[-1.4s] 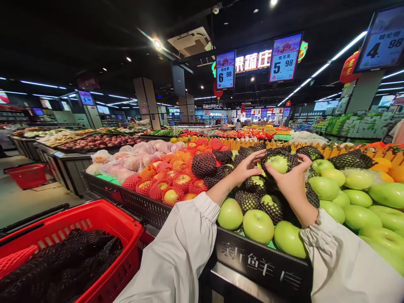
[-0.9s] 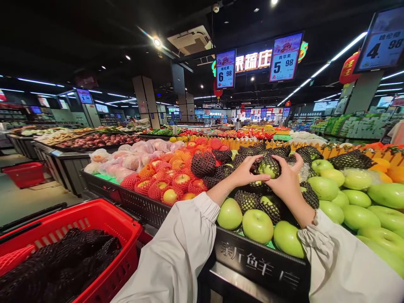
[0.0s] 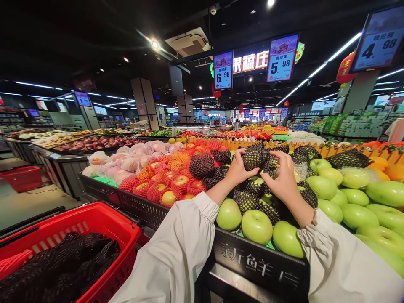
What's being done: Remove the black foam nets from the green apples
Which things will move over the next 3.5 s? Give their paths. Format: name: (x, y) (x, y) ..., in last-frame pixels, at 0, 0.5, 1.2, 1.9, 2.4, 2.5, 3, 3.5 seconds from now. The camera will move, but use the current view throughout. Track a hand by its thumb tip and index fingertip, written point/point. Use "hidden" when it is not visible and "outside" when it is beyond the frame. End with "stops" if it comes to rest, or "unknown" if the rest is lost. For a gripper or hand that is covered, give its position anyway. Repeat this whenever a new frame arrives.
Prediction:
green apple in black foam net: (253, 157) (250, 160) (244, 165) stops
empty black foam net: (203, 166) (203, 166) (203, 166) (190, 173) (189, 173) (189, 173) (187, 173) (178, 186)
left hand: (258, 170)/(247, 154) (256, 171)/(258, 156) (227, 161)/(228, 161) (205, 160)/(203, 160) (208, 159)/(206, 155) unknown
right hand: (264, 172)/(268, 155) (261, 177)/(267, 166) (260, 176)/(261, 163) (258, 177)/(257, 167) (258, 177)/(256, 168) (258, 177)/(256, 168) (257, 177)/(255, 169) (258, 173)/(255, 167)

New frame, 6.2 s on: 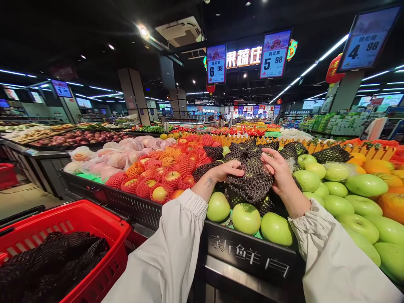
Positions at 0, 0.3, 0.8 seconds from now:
empty black foam net: (251, 178) (242, 166) (241, 158)
left hand: (244, 171)/(247, 174) (238, 147)/(244, 154) (231, 141)/(238, 144)
right hand: (261, 155)/(262, 151) (250, 165)/(248, 165) (246, 164)/(255, 148)

